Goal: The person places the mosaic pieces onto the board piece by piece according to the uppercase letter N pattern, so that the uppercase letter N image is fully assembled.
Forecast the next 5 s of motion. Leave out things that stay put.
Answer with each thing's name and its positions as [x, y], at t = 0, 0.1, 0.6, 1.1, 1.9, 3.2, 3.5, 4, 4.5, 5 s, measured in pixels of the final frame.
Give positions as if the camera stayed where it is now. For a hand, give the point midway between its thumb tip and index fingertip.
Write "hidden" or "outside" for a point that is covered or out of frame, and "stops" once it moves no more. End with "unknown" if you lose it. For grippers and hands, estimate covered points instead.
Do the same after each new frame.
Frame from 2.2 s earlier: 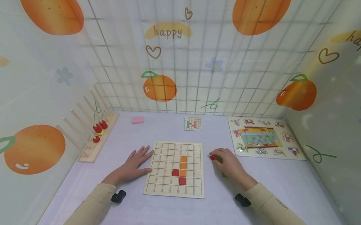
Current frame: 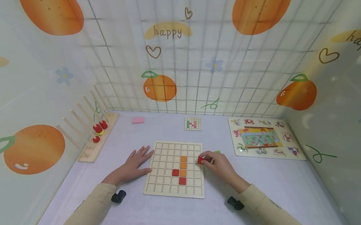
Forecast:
red square mosaic tile: [201, 160] [198, 161] [184, 163] [174, 165] [168, 165] stops
right hand: [198, 160] [196, 161] [183, 162] [173, 164] [167, 164] [169, 164] [174, 163] [188, 161] [205, 155] [214, 153]

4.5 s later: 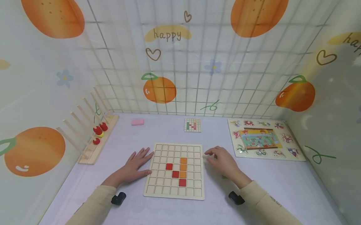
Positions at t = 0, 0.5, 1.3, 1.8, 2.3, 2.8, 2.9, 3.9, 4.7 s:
green square mosaic tile: [218, 155] [217, 154] [209, 157] [206, 158] [200, 156] [189, 156] [184, 157] [165, 159] [163, 160]
right hand: [205, 156] [214, 154] [206, 157] [204, 157] [199, 154] [187, 155] [183, 156] [163, 157] [162, 159]

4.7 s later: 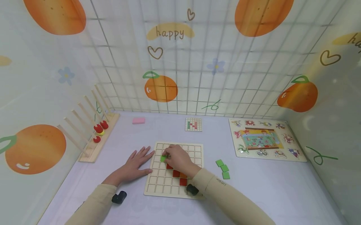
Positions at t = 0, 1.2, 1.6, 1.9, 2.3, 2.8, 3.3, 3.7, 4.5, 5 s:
green square mosaic tile: [219, 163] [219, 163] [219, 163] [219, 163] [219, 163] [219, 163] [215, 162] [213, 162] [203, 159] [189, 160]
right hand: [163, 158] [171, 158] [185, 158] [194, 159] [206, 159] [216, 161] [213, 162] [211, 162] [201, 158] [188, 158]

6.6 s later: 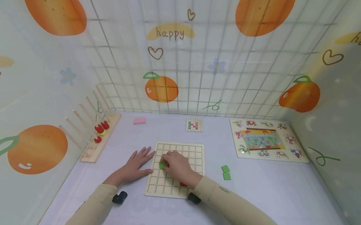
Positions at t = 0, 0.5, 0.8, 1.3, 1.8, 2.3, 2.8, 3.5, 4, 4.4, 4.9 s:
green square mosaic tile: [225, 169] [225, 169] [225, 169] [225, 169] [225, 169] [225, 168] [225, 168] [215, 166] [214, 166] [210, 164] [195, 165]
right hand: [162, 165] [163, 168] [162, 167] [171, 166] [188, 164] [208, 164] [223, 167] [214, 166] [212, 166] [209, 162] [194, 164]

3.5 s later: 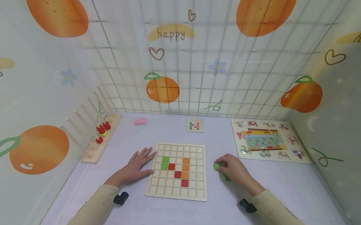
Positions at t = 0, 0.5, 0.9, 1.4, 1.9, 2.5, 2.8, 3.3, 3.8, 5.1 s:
green square mosaic tile: [217, 166] [216, 167] [212, 165] [196, 165] [180, 168] [165, 173] stops
right hand: [215, 166] [213, 167] [210, 163] [195, 164] [178, 168] [164, 171] [160, 173] [161, 173] [162, 173] [197, 171]

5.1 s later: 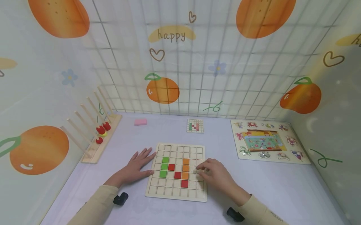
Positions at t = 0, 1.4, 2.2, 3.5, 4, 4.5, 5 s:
green square mosaic tile: hidden [212, 171] [211, 170] [179, 175] [166, 180] [161, 182] [161, 182]
right hand: [197, 171] [209, 172] [209, 170] [178, 174] [165, 179] [160, 182] [161, 182]

